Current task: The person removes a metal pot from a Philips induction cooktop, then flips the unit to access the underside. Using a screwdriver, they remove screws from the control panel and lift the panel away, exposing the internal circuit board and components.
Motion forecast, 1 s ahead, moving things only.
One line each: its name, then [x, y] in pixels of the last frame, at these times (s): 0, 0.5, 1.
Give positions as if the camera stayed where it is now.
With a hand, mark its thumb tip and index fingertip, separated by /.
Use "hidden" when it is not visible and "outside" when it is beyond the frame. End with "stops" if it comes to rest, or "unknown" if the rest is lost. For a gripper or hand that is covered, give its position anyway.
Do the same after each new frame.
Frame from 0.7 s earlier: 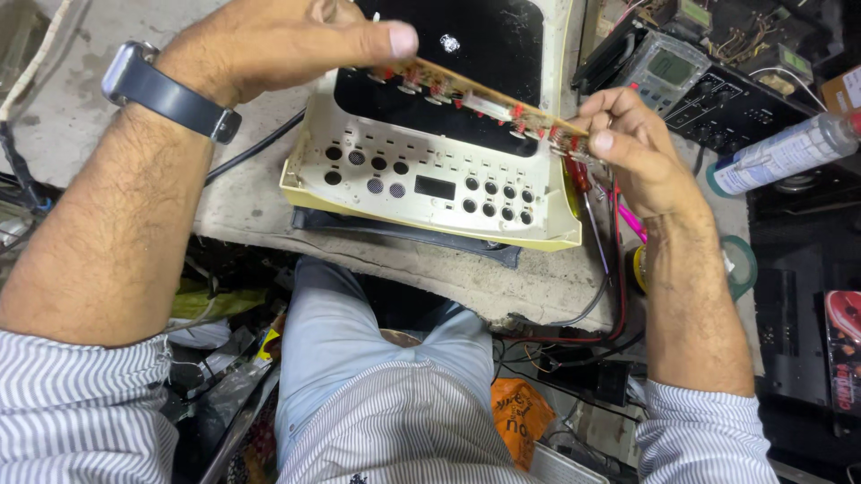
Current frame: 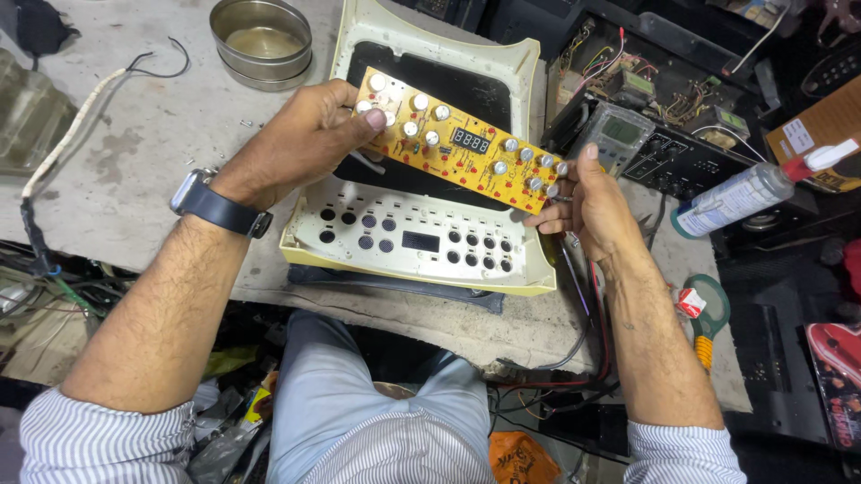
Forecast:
left hand: [381, 120]/[381, 121] [384, 170]/[389, 93] [381, 163]/[391, 90]

